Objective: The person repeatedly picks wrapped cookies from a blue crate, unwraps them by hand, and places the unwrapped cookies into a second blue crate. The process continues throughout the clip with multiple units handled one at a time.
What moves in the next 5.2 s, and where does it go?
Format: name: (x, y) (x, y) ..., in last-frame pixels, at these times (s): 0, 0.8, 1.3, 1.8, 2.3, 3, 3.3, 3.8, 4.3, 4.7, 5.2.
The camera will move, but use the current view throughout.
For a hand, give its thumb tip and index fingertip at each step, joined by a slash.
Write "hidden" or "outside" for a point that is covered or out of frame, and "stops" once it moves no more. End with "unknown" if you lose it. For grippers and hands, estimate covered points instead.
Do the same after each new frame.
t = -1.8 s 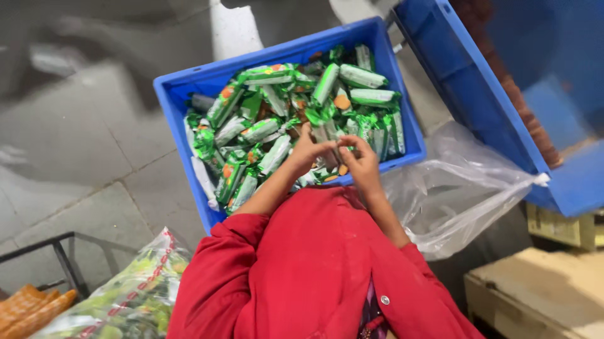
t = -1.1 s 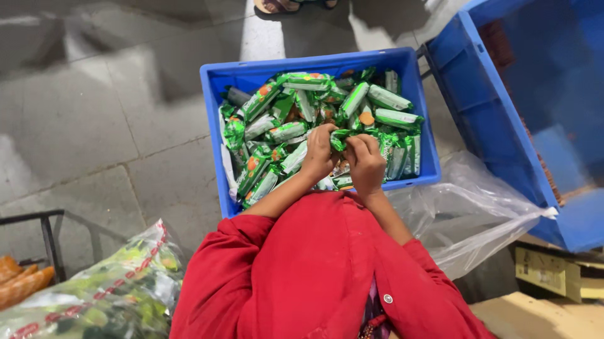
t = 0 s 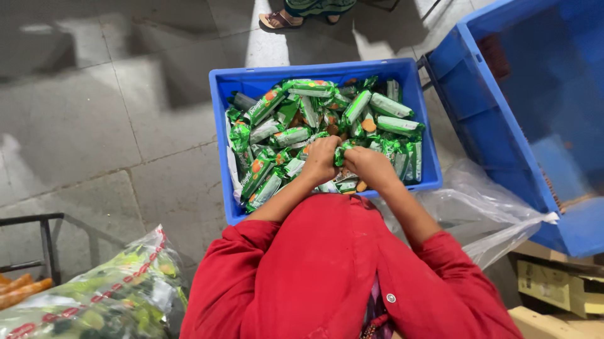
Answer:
green cookie packet: (342, 155) (338, 151) (338, 160) (335, 154) (326, 152) (342, 133) (345, 144) (351, 137) (352, 148) (339, 149) (327, 145)
stack of round brown cookies: hidden hidden hidden hidden hidden hidden hidden (361, 142) (362, 151) (357, 146) (338, 152)
short stack of round brown cookies: hidden hidden hidden hidden hidden hidden hidden hidden (362, 130) (350, 125) (336, 127)
left hand: (340, 162)/(340, 144) (335, 157)/(340, 150) (330, 158)/(334, 151) (331, 157)/(328, 148) (320, 148)/(320, 156) (331, 135)/(334, 140) (341, 151)/(340, 152) (332, 134)/(342, 130) (348, 133)/(353, 135) (322, 125)/(348, 124) (316, 118)/(342, 125)
right hand: (345, 162)/(350, 160) (346, 159)/(341, 151) (344, 151)/(344, 148) (345, 155)/(344, 149) (335, 143)/(338, 146) (344, 134)/(341, 123) (345, 152)/(340, 132) (374, 150)/(368, 131) (362, 166)/(363, 140) (377, 155)/(363, 132) (346, 168)/(345, 138)

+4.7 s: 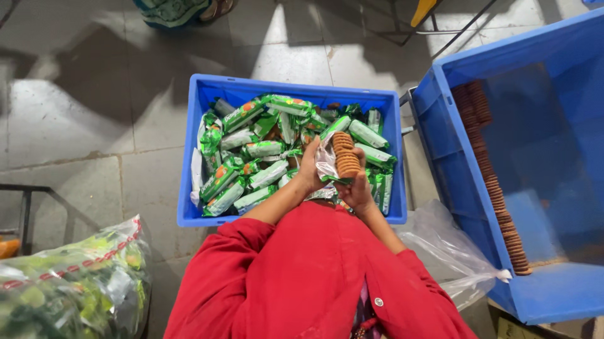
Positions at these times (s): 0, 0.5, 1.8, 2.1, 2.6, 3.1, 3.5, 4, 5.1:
green cookie packet: (329, 163) (318, 157) (336, 166) (339, 180) (337, 188) (351, 171) (344, 171) (342, 174) (350, 195)
stack of round brown cookies: (347, 164) (328, 167) (543, 166) (524, 142) (512, 138) (518, 135) stops
short stack of round brown cookies: (343, 142) (329, 142) (338, 148) (336, 162) (334, 168) (350, 147) (343, 147) (339, 148) (472, 165)
single round cookie: hidden hidden hidden hidden hidden (333, 169) (338, 160) (379, 145) (361, 150)
left hand: (317, 139)/(341, 141) (312, 131)/(335, 142) (321, 141)/(339, 139) (319, 156)/(335, 151) (318, 164)/(335, 163) (330, 143)/(349, 136) (326, 146)/(349, 145) (323, 143)/(346, 143) (326, 171)/(333, 148)
right hand: (363, 173)/(353, 150) (332, 181)/(335, 153) (540, 175)/(559, 156) (524, 154)/(532, 132) (517, 148)/(524, 124) (536, 102)/(540, 90) (361, 157)/(361, 148) (386, 156)/(394, 149) (469, 178)/(486, 163)

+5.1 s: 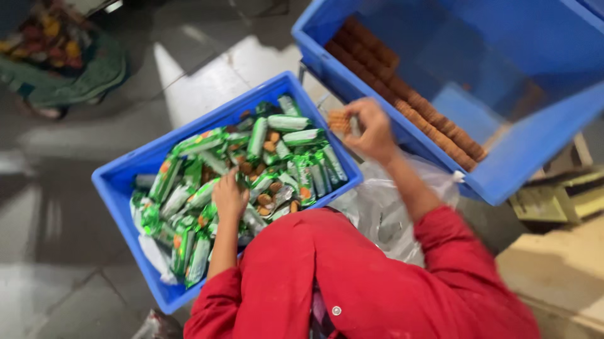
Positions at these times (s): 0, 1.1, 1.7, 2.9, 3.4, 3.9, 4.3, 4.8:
short stack of round brown cookies: (340, 121) (407, 67) hidden hidden hidden hidden hidden hidden
green cookie packet: (263, 183) (263, 183) (247, 221) (235, 224) (222, 238) (223, 239) (221, 248) (231, 246)
left hand: (246, 191)/(236, 169) (266, 224)/(261, 210) (272, 221)/(275, 213) (247, 217)/(242, 200) (264, 211)/(248, 189) (260, 211)/(240, 198) (260, 213)/(246, 200) (250, 203)/(257, 191)
right hand: (347, 133)/(348, 113) (403, 75)/(398, 57) (393, 62)/(397, 60) (263, 211)/(256, 197) (254, 214)/(246, 202) (257, 207)/(253, 200) (254, 210)/(259, 208) (251, 207)/(251, 204)

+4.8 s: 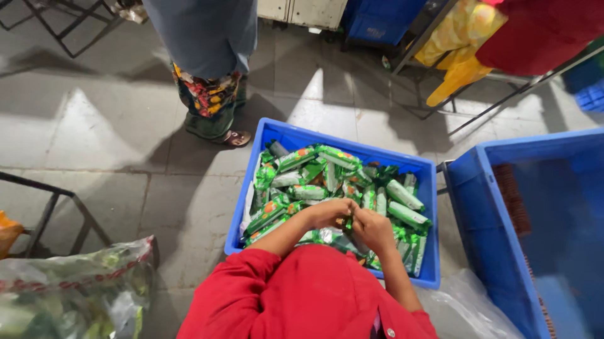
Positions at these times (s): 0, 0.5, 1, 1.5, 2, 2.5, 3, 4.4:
left hand: (347, 215)/(356, 212) (342, 216)/(351, 213) (345, 206)/(345, 204) (340, 219)/(346, 214) (342, 217)/(343, 216) (346, 217)/(347, 210) (342, 231)/(335, 207) (339, 200)/(336, 195)
right hand: (357, 216)/(358, 214) (350, 218)/(352, 218) (355, 206)/(362, 203) (353, 218)/(351, 214) (349, 217)/(352, 213) (353, 215)/(355, 215) (338, 226)/(343, 220) (360, 211)/(353, 212)

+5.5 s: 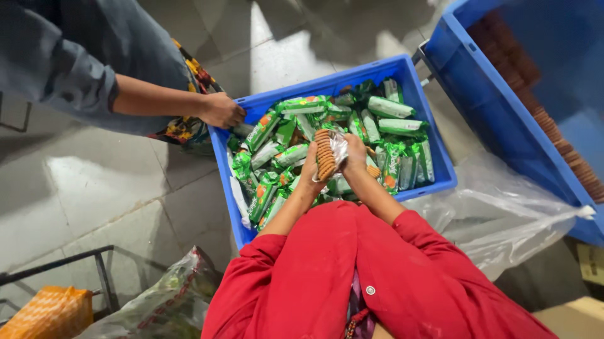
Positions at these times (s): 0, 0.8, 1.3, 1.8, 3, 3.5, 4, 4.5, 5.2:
green cookie packet: (335, 152) (325, 152) (324, 153) (318, 164) (351, 204) stops
long stack of round brown cookies: (325, 155) (312, 159) (316, 154) (325, 165) (603, 99) (579, 109) (578, 107) (572, 106) (566, 109)
left hand: (317, 143)/(329, 138) (307, 138)/(315, 135) (307, 140)/(316, 136) (307, 144)/(325, 142) (323, 185)/(314, 182) (324, 206)/(316, 202) (323, 210)/(316, 207) (323, 208)/(316, 205) (318, 189)/(313, 176)
right hand: (350, 136)/(348, 136) (319, 180)/(305, 136) (321, 177)/(319, 129) (322, 188)/(327, 137) (598, 132)/(583, 99) (601, 130)/(564, 117) (580, 126)/(570, 84) (577, 130)/(561, 91) (446, 126)/(428, 121)

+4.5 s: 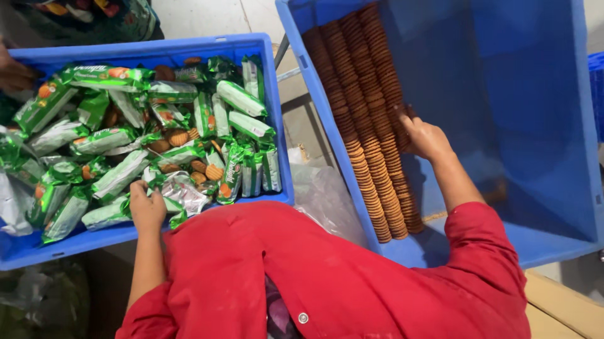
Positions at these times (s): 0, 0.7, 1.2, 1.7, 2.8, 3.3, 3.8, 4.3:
long stack of round brown cookies: (402, 128) (376, 144) hidden hidden hidden hidden hidden hidden
bunch of empty green wrappers: hidden hidden (167, 166) (168, 145) (188, 152) (189, 155) (200, 136) (188, 140)
left hand: (156, 191)/(146, 187) (147, 169)/(137, 154) (181, 195)/(178, 171) (157, 151)/(157, 145) (191, 169)/(188, 138) (179, 157)/(200, 132) (203, 141)/(200, 120) (186, 132)/(162, 102)
right hand: (403, 149)/(400, 110) (279, 132)/(263, 121) (158, 143)/(153, 131) (185, 147)/(172, 119) (199, 156)/(212, 150) (200, 153)/(197, 142) (222, 118)/(211, 116) (203, 144)/(195, 150)

